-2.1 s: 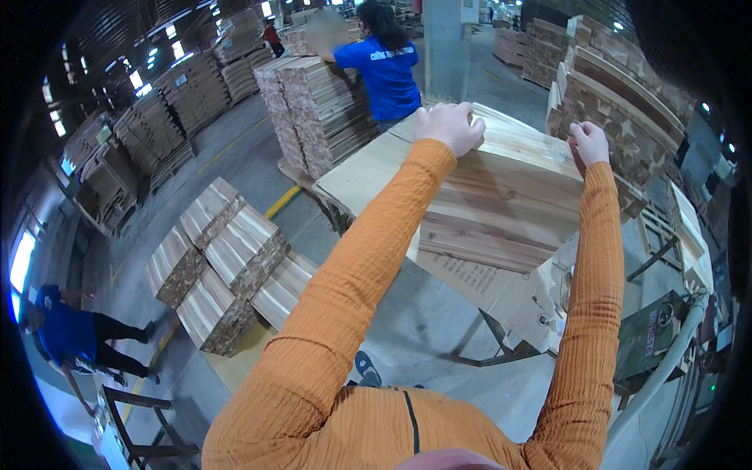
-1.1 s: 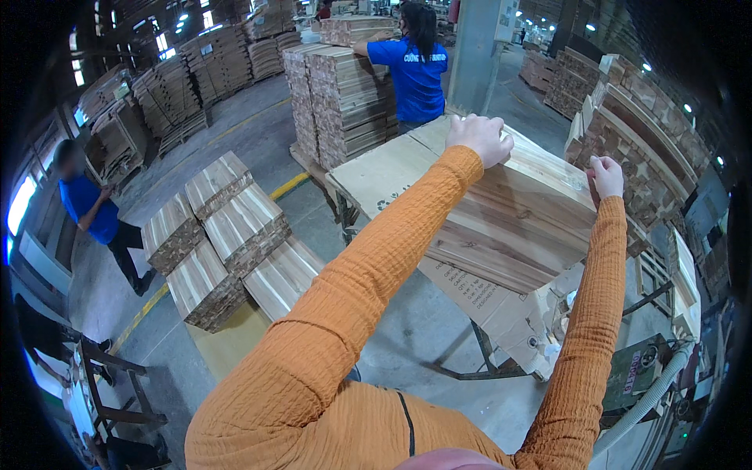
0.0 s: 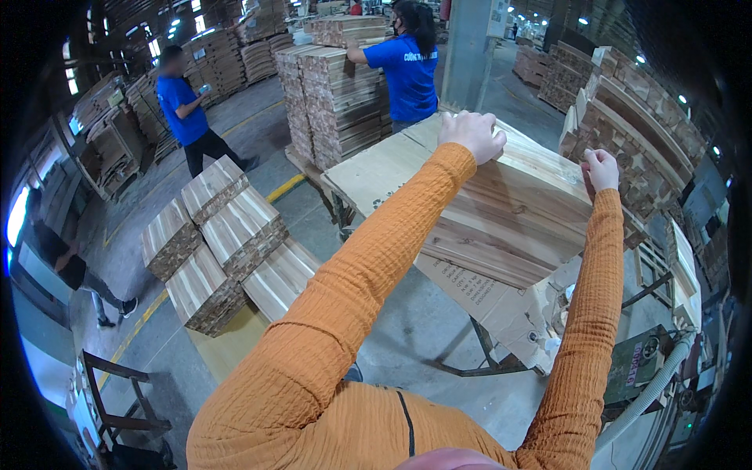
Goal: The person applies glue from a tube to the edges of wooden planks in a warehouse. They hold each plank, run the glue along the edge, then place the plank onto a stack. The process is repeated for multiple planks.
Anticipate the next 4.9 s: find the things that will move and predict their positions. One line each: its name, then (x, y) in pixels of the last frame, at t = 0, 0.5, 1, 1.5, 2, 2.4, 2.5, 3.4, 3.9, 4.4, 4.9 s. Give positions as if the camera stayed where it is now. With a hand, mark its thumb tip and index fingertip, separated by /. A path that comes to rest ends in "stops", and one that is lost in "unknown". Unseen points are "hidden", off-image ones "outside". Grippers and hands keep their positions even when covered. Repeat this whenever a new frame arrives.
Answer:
bundle of striped wooden planks: (509, 210) (511, 207) (503, 290) (451, 332) (422, 331) (330, 296) (294, 287) (246, 232) (256, 230) (232, 237) (228, 227)
left hand: (501, 135)/(490, 128) (425, 144)/(432, 156) (402, 232)/(422, 233) (388, 307)/(408, 315) (380, 324)/(370, 315) (295, 311)/(298, 307) (265, 307)/(268, 305) (225, 259)/(229, 266) (229, 260)/(222, 260) (245, 274)/(247, 287) (219, 276)/(225, 292)
right hand: (586, 149)/(586, 157) (590, 161)/(590, 167) (606, 332)/(599, 320) (534, 352)/(519, 341) (495, 332)/(481, 326) (426, 301)/(416, 299) (396, 288)/(388, 287) (307, 223)/(299, 231) (300, 239)/(298, 250) (275, 206)/(282, 200) (275, 230)/(288, 235)

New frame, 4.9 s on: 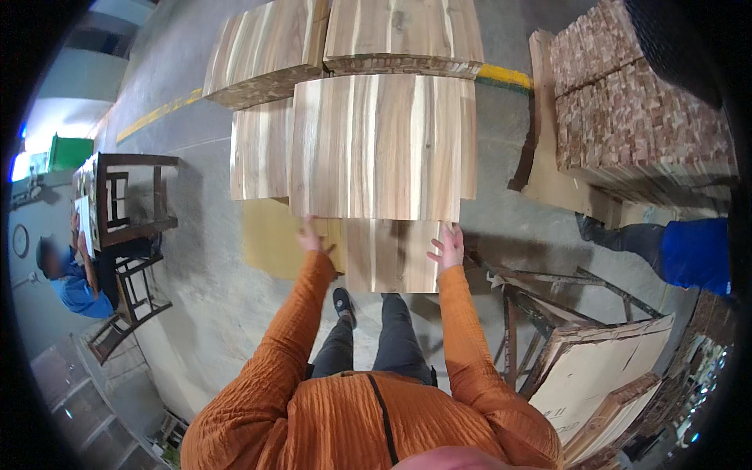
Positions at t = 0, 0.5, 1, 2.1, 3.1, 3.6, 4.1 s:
bundle of striped wooden planks: (380, 148) (392, 142) (403, 128) (405, 137) stops
left hand: (313, 210)/(309, 221) (322, 188)/(303, 180) (332, 166)/(314, 155) (237, 354)/(258, 344) (465, 460)/(478, 449) outside outside
right hand: (446, 224)/(456, 223) (468, 206)/(470, 202) (479, 189)/(486, 189) (361, 347)/(368, 325) outside outside outside

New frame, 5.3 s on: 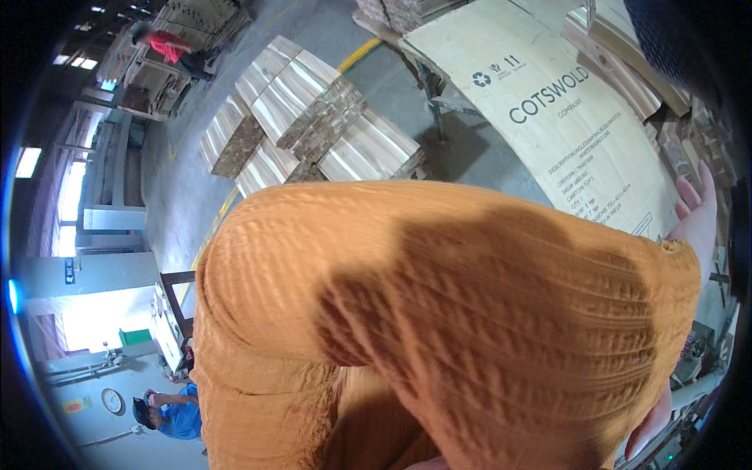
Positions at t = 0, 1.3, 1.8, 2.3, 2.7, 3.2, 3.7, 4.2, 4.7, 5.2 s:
bundle of wooden planks with chalk mark: (629, 53) (629, 53) (629, 53) (644, 28) (636, 23) (573, 59) (583, 27) (593, 17) (649, 58) (675, 253)
left hand: (572, 201)/(575, 182) (688, 373)/(696, 362) (650, 222)/(657, 217) (598, 15)/(585, 29) (588, 33)/(586, 41) (477, 7)/(476, 14) outside outside outside (527, 242)/(485, 75)

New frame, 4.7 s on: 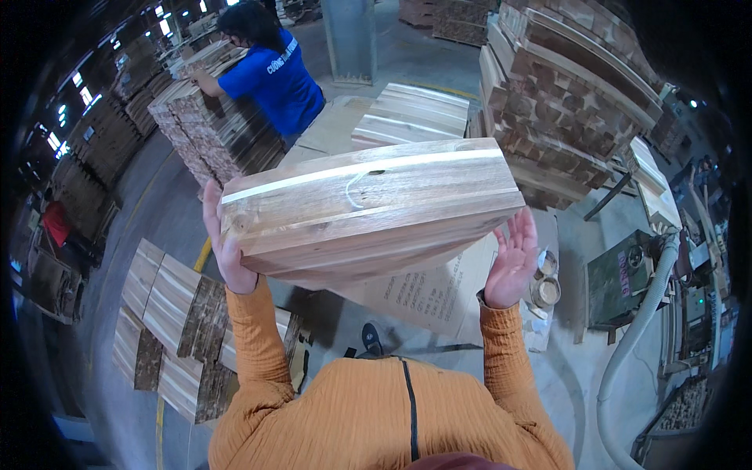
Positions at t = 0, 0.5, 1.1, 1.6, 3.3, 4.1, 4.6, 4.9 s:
bundle of wooden planks with chalk mark: (370, 211) (410, 325) (417, 327) (444, 287) (423, 254) (400, 267) (423, 269) (426, 263)
left hand: (231, 240)/(213, 180) (351, 402)/(263, 320) (370, 390)/(288, 325) (405, 367)/(311, 323) (366, 344)/(279, 305) (358, 374)/(284, 350) (377, 379)/(298, 346) (379, 354)/(292, 324)
right hand: (534, 241)/(523, 209) (549, 266)/(548, 243) (544, 318)/(538, 308) (561, 325)/(558, 321) (515, 283)/(516, 269) (491, 326)/(487, 322) (543, 289)/(542, 286) (541, 284)/(544, 279)

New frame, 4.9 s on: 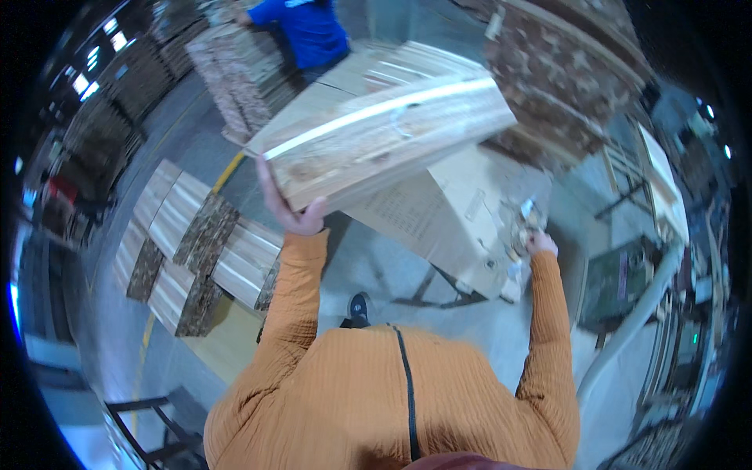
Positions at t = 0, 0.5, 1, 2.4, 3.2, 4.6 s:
bundle of wooden planks with chalk mark: (385, 141) (379, 133) (383, 132) (371, 128) stops
small white glue bottle: (515, 256) (515, 256) (515, 256) (515, 256) (515, 256) (393, 101)
left hand: (323, 197)/(262, 155) (319, 171)/(262, 134) (322, 166)/(263, 129) (308, 159)/(258, 124) (278, 144)/(242, 121) (307, 154)/(255, 121)
right hand: (527, 239)/(531, 236) (528, 244)/(529, 241) (530, 184)/(531, 183) (352, 156)/(337, 137) (572, 262)/(565, 267) (396, 98)/(402, 96)

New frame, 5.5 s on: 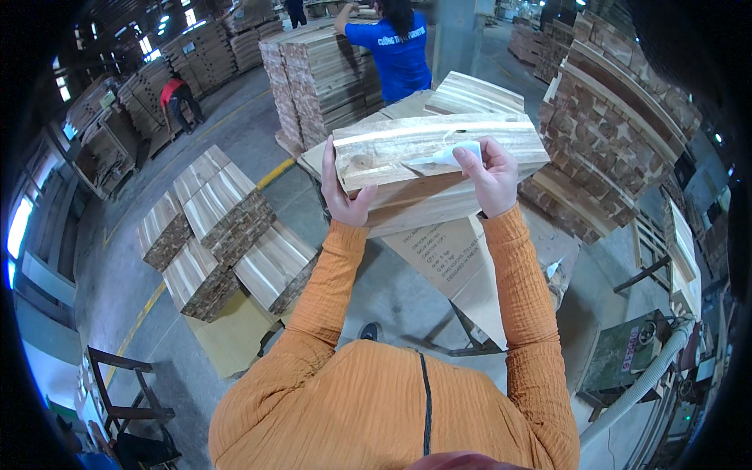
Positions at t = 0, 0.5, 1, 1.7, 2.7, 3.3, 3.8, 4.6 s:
bundle of wooden planks with chalk mark: (435, 168) (436, 168) (437, 169) (438, 170) (435, 167) (434, 163) (447, 181) (453, 187)
small white glue bottle: (456, 155) (457, 156) (457, 158) (458, 159) (540, 158) (535, 221) (545, 263) (560, 312)
left hand: (375, 182)/(331, 138) (374, 184)/(332, 139) (376, 185)/(331, 139) (376, 186)/(330, 140) (377, 176)/(336, 132) (366, 157)/(323, 121) (380, 211)/(339, 160) (387, 213)/(363, 194)
right hand: (458, 151)/(460, 152) (458, 151)/(460, 153) (459, 151)/(460, 154) (459, 154)/(460, 157) (544, 163)/(541, 159) (531, 224)/(534, 220) (539, 265)/(547, 263) (554, 313)/(557, 314)

